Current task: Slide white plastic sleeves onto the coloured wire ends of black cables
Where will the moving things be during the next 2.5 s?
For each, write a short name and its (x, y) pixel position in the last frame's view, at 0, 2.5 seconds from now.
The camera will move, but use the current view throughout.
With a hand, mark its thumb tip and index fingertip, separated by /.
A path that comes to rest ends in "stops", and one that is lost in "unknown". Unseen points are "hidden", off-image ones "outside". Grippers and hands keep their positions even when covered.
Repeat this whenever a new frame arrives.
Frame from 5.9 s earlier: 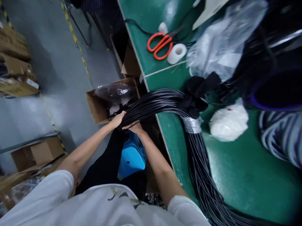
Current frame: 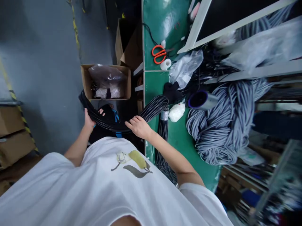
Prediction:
bundle of black cables: (160, 102) (157, 108)
left hand: (86, 109)/(97, 109) (110, 87)/(106, 82)
right hand: (131, 126)/(126, 123) (119, 114)/(118, 111)

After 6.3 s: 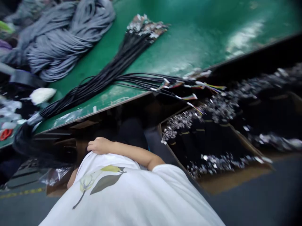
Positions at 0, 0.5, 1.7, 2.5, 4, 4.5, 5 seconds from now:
smartphone: hidden (54, 189) (86, 129) (92, 120) (87, 118) stops
right hand: (90, 150)/(88, 151) (70, 159)/(65, 157) (82, 103)/(85, 110) (98, 114)/(102, 109) (82, 122)/(92, 106) (85, 119)/(93, 106) (92, 119)/(95, 106)

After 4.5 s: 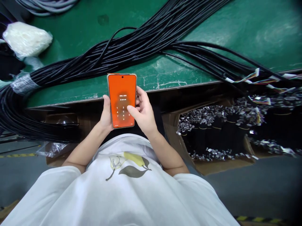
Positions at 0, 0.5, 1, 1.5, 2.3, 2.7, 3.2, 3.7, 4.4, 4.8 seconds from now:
left hand: (102, 90)/(129, 90) (101, 89)/(128, 89) (103, 88)/(129, 88) (104, 88)/(131, 89) (99, 90)/(128, 89) (98, 91)/(128, 90) (103, 92)/(133, 96) (103, 92)/(134, 95) (104, 92)/(134, 95) (100, 90)/(129, 88)
right hand: (125, 104)/(132, 84) (131, 105)/(133, 85) (126, 112)/(132, 84) (127, 114)/(132, 84) (127, 113)/(132, 85) (128, 106)/(130, 84) (129, 90)/(127, 76) (128, 92)/(128, 76) (128, 90)/(128, 75) (128, 101)/(129, 75)

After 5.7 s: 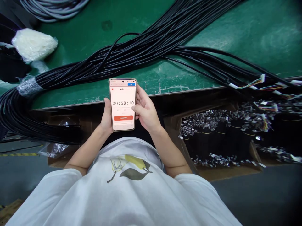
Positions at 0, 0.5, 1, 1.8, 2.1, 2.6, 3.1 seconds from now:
smartphone: (123, 105) (123, 104) (123, 105) (126, 105) (130, 107) (142, 114) (165, 122)
left hand: (102, 94)/(127, 91) (103, 94)/(130, 93) (102, 93)/(131, 94) (106, 94)/(135, 96) (113, 94)/(139, 98) (129, 101)/(154, 106) (167, 117)/(173, 124)
right hand: (129, 104)/(130, 80) (132, 103)/(132, 79) (133, 102)/(131, 80) (141, 101)/(137, 85) (158, 108)/(148, 96) (162, 131)/(157, 107) (149, 139)/(170, 121)

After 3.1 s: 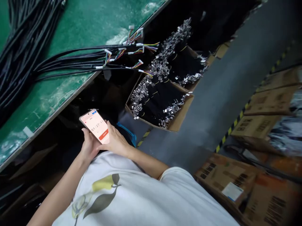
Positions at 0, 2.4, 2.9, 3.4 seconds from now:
smartphone: (96, 127) (159, 103) (158, 102) (154, 92)
right hand: (94, 151)/(105, 120) (156, 112)/(165, 103) (155, 112)/(165, 100) (151, 97)/(149, 93)

